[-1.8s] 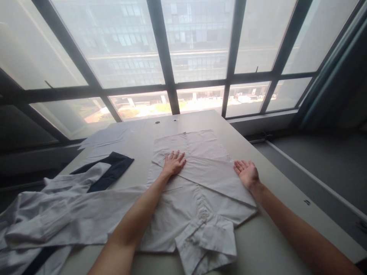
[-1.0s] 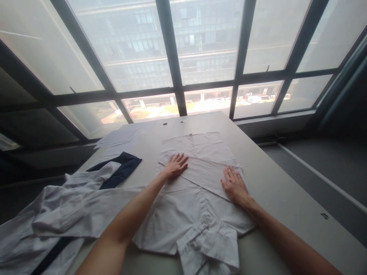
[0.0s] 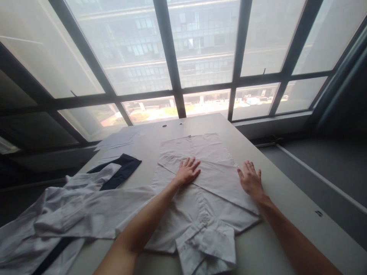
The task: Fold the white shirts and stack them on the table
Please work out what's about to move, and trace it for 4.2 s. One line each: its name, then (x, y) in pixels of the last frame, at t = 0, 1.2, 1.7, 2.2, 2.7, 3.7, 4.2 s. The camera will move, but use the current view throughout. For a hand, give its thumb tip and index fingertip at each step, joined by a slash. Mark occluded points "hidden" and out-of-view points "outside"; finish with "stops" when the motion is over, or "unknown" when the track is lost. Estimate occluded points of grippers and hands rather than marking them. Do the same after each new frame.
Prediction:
left hand: (200, 170)/(200, 161) (194, 178)/(195, 168) (183, 195)/(180, 181) stops
right hand: (239, 170)/(243, 163) (221, 185)/(220, 173) stops

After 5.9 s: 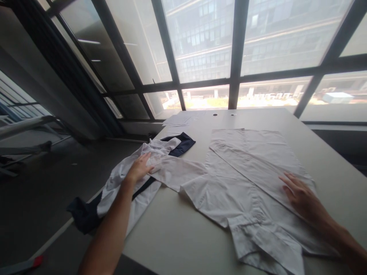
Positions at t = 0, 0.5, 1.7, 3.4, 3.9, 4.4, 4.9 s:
left hand: (153, 165)/(151, 156) (155, 159)/(152, 158) (234, 177)/(243, 173) (218, 189)/(226, 180) (212, 180)/(218, 171) (214, 202)/(221, 189) (223, 181)/(227, 173)
right hand: (284, 187)/(279, 178) (282, 187)/(278, 178) (265, 167)/(264, 164) (282, 140)/(286, 136) (285, 147)/(290, 143) (287, 150)/(289, 150) (300, 157)/(301, 151)

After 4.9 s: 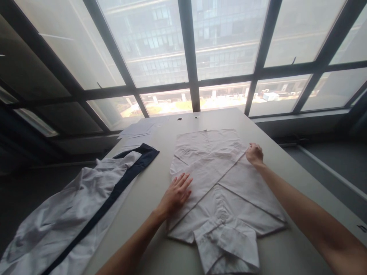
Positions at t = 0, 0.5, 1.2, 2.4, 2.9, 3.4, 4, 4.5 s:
left hand: (190, 191)/(194, 180) (188, 199)/(193, 185) (181, 184)/(183, 173) (190, 205)/(196, 191) stops
right hand: (250, 150)/(250, 144) (245, 158)/(248, 152) (246, 159)/(247, 152) (256, 151)/(253, 146) (255, 146)/(253, 144) (236, 147)/(238, 147) (238, 148)/(240, 146) (234, 148)/(232, 143)

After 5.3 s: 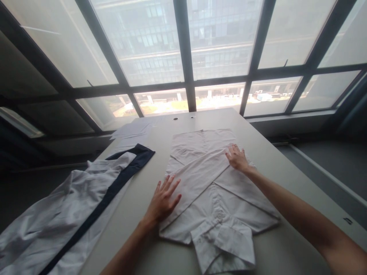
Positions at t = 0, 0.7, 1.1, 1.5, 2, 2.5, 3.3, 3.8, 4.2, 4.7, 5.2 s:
left hand: (180, 195)/(181, 181) (172, 189)/(172, 177) (174, 193)/(177, 181) (187, 215)/(191, 197) (181, 193)/(181, 179) (168, 180)/(170, 171) (166, 175)/(170, 169) (171, 175)/(171, 172) (171, 173)/(170, 175) (170, 171)/(172, 171) (167, 172)/(173, 168)
right hand: (226, 153)/(227, 146) (230, 179)/(225, 169) stops

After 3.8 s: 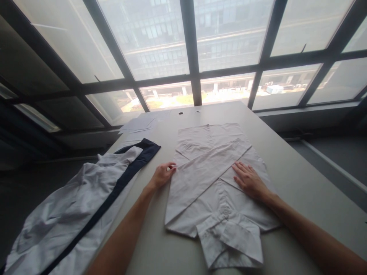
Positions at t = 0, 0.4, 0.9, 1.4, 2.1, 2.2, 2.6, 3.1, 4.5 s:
white long-sleeved collared shirt: (219, 180) (219, 180) (218, 180) (218, 181) (217, 180) (218, 180) (217, 180) (218, 180) (214, 165)
left hand: (176, 169)/(177, 166) (177, 167)/(176, 169) (175, 165)/(178, 165) (172, 167)/(178, 163) (193, 181)/(194, 168) (194, 183)/(196, 170) (195, 183)/(196, 169) (193, 182)/(195, 170) (197, 168)/(196, 158)
right hand: (235, 177)/(232, 166) (235, 177)/(232, 166) (235, 177)/(232, 166) (235, 177)/(232, 166) (235, 177)/(232, 166) (235, 177)/(232, 166) (236, 176)/(234, 165) (237, 175)/(236, 164) (230, 161)/(230, 152)

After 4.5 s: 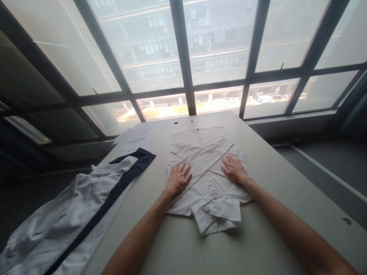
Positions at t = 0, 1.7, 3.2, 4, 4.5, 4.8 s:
right hand: (223, 168)/(223, 159) (225, 138)/(228, 138) (183, 145)/(185, 146) (190, 143)/(189, 140) (231, 162)/(231, 156) (231, 163)/(232, 155)

